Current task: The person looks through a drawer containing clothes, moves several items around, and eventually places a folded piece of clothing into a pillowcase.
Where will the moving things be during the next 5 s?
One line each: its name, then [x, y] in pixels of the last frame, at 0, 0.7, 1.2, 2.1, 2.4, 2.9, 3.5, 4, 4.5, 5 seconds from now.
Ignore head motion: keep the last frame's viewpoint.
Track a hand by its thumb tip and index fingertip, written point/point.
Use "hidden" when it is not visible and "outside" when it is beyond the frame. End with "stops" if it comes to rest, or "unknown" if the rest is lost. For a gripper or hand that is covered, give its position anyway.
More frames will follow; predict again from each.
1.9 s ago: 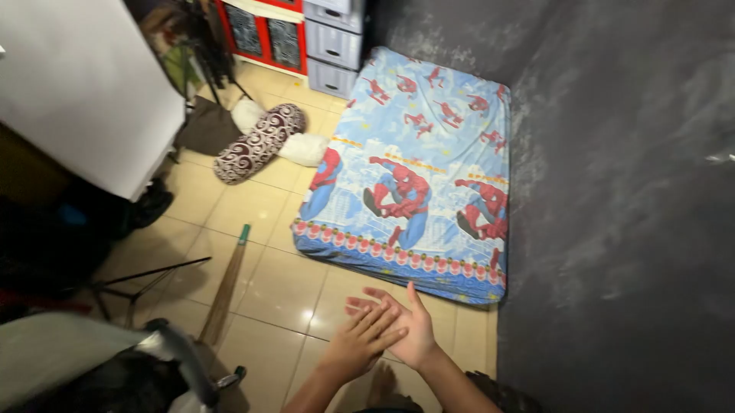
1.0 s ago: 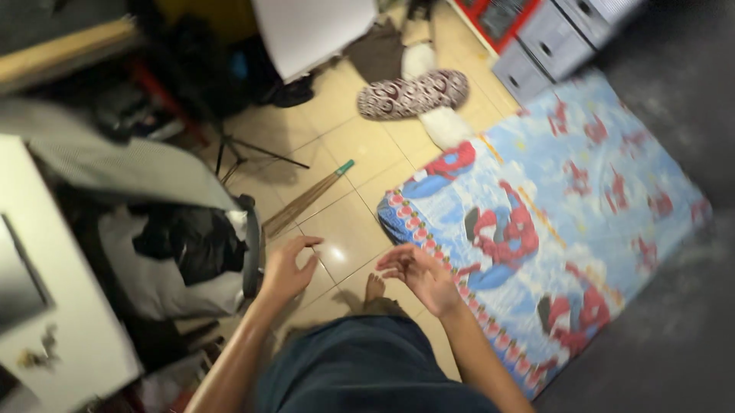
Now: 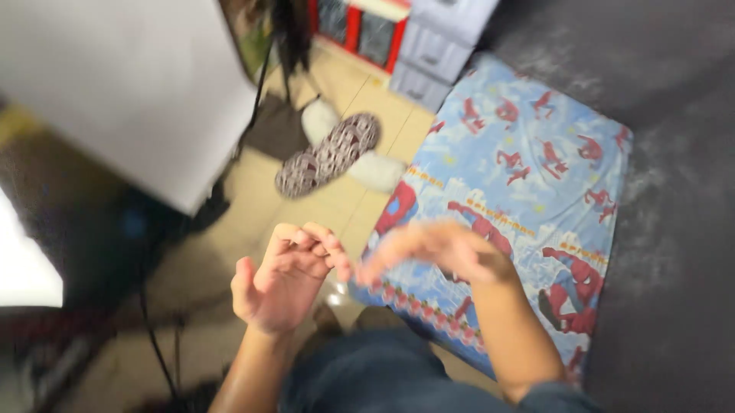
left hand: [238, 257]/[305, 242] [299, 100]/[328, 72] outside outside outside outside outside outside outside outside
right hand: [485, 268]/[403, 243] [561, 117]/[599, 27] outside outside outside outside outside outside outside outside

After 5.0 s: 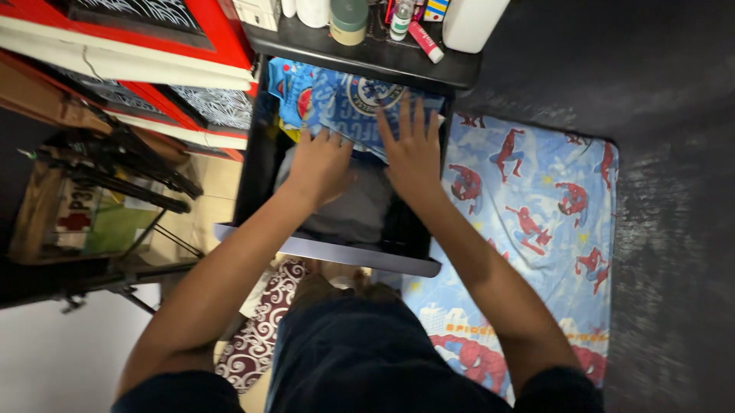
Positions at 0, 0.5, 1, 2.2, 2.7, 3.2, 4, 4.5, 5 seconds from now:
blue Chelsea FC pillowcase with round crest: [362, 112] [369, 145] [378, 178] [353, 210] [353, 210] hidden hidden hidden hidden
blue Chelsea cloth with yellow lion print: [399, 129] [399, 129] [399, 129] [364, 130] [357, 208] [356, 202] [358, 245] hidden hidden
bright blue cloth with red dots: [294, 94] [318, 102] [315, 154] [334, 153] [334, 153] [334, 153] hidden hidden hidden
yellow and teal cartoon cloth: [279, 130] [279, 130] [279, 130] [279, 130] [279, 130] [343, 118] [363, 174] [359, 202] [367, 240]
left hand: [352, 185]/[346, 149] [346, 155]/[369, 132] [351, 204]/[350, 198] [327, 133]/[342, 114] [330, 246]/[344, 203] [357, 246]/[344, 196] [351, 198]/[367, 168] [354, 258]/[362, 203] [330, 241]/[362, 165]
right hand: [383, 159]/[379, 113] [399, 190]/[382, 170] [395, 142]/[392, 101] [385, 145]/[377, 118] [369, 244]/[350, 205] [356, 121]/[354, 100] [389, 214]/[374, 192] [374, 180]/[389, 126] [385, 238]/[381, 214]

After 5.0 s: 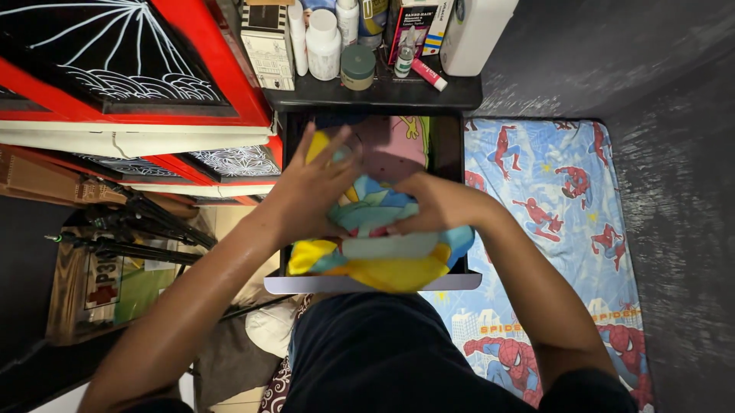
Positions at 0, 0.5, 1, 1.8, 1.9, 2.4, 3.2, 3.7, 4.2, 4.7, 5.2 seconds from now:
yellow and teal cartoon cloth: [377, 235] [367, 232] [327, 188] [324, 176] [326, 175] [326, 255] stops
pink and blue Patrick Star cloth: [390, 147] [390, 147] [342, 129] [331, 122] [337, 130] [343, 145] [383, 162] [403, 193] [389, 202] [412, 197] [372, 221]
left hand: [341, 239]/[366, 163] [345, 199]/[340, 186] [387, 231]/[388, 196] [355, 200]/[345, 173] [350, 202]/[339, 175] [343, 218]/[340, 168] [340, 181]/[359, 155] [356, 107]/[342, 92] [357, 116]/[371, 132] [373, 171]/[381, 129] [354, 154]/[370, 163]
right hand: [394, 231]/[388, 210] [373, 203]/[383, 176] [348, 159]/[345, 127] [367, 142]/[360, 120] [360, 151]/[358, 129] [363, 130]/[364, 119] [417, 185]/[412, 153] [452, 168]/[452, 159] [371, 233]/[397, 151] [465, 185]/[449, 173] [394, 239]/[380, 201]

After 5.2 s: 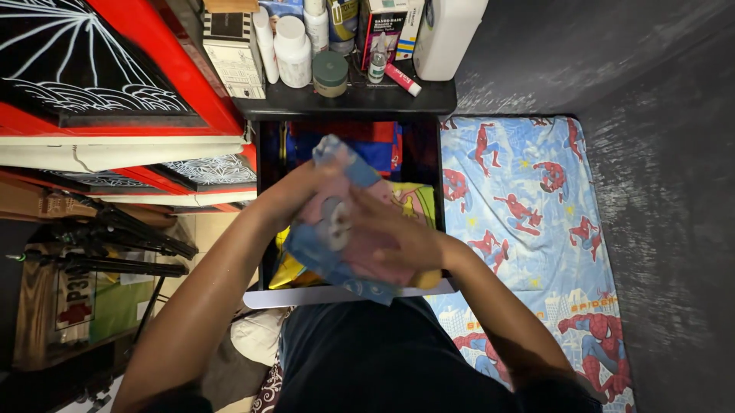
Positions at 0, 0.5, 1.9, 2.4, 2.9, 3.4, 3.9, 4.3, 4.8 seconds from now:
yellow and teal cartoon cloth: [293, 264] [293, 264] [341, 112] [319, 90] [329, 122] [341, 105] [348, 104] [346, 110] [345, 128]
pink and blue Patrick Star cloth: [356, 224] [342, 179] [340, 94] hidden hidden hidden hidden hidden hidden
left hand: [335, 160]/[352, 169] [293, 145]/[288, 133] [316, 179]/[303, 156] [300, 106]/[300, 95] [330, 109]/[317, 95] [327, 145]/[330, 122] [327, 127]/[324, 123] [316, 157]/[321, 147] [315, 130]/[316, 112]
right hand: [383, 243]/[365, 206] [376, 163]/[372, 125] [357, 167]/[348, 122] [351, 128]/[363, 83] [358, 108]/[364, 94] [369, 163]/[363, 111] [367, 130]/[371, 122] [382, 154]/[381, 144] [380, 134]/[372, 105]

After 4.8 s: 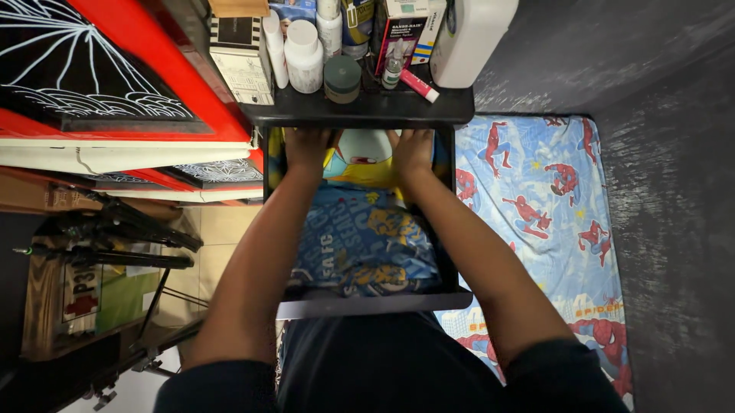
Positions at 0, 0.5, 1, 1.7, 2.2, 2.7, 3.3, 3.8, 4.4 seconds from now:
blue Chelsea FC pillowcase with round crest: hidden hidden hidden hidden [359, 241] [359, 241] [359, 241] [359, 241] [357, 223]
blue Chelsea cloth with yellow lion print: [363, 241] [363, 241] [363, 241] [364, 232] [356, 162] [357, 153] [343, 150] [346, 148] [283, 181]
yellow and teal cartoon cloth: [359, 155] [357, 165] [353, 159] [400, 186] stops
left hand: [326, 142]/[327, 122] [335, 139]/[326, 121] [328, 144]/[333, 126] [325, 226]/[332, 200] [315, 149]/[300, 124] [318, 154]/[314, 133] [349, 160]/[337, 122] [348, 158]/[338, 119] [352, 163]/[342, 144]
right hand: [396, 152]/[389, 120] [393, 147]/[381, 126] [386, 148]/[379, 123] [404, 235]/[389, 185] [405, 166]/[414, 131] [388, 139]/[408, 120] [343, 157]/[347, 123] [344, 174]/[350, 150] [368, 194]/[373, 195]

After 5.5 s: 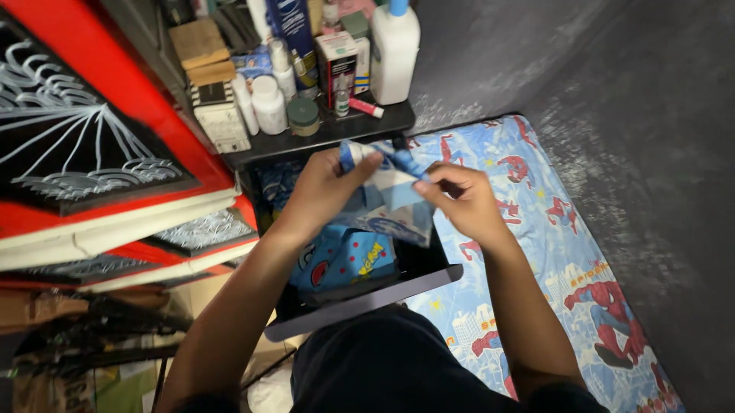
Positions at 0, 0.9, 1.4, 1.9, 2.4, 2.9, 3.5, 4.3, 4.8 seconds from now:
blue Chelsea FC pillowcase with round crest: [385, 193] [717, 233] [638, 216] [596, 246] [505, 183] [505, 183] [505, 183] [505, 183] hidden
bright blue cloth with red dots: [342, 258] [342, 258] [342, 258] [342, 258] [377, 193] [380, 199] [382, 140] [345, 102] [394, 142]
left hand: [377, 160]/[385, 168] [366, 79]/[371, 83] [414, 112]/[406, 119] [397, 147]/[388, 147] [360, 215]/[351, 164] [360, 208]/[361, 196] [375, 142]/[362, 114] [344, 93]/[349, 75] [367, 117]/[339, 111]
right hand: [421, 187]/[424, 191] outside outside [632, 237]/[629, 236] [496, 183]/[494, 178] [402, 202]/[399, 186] [417, 147]/[416, 132] [377, 196]/[373, 163] [438, 154]/[455, 153]

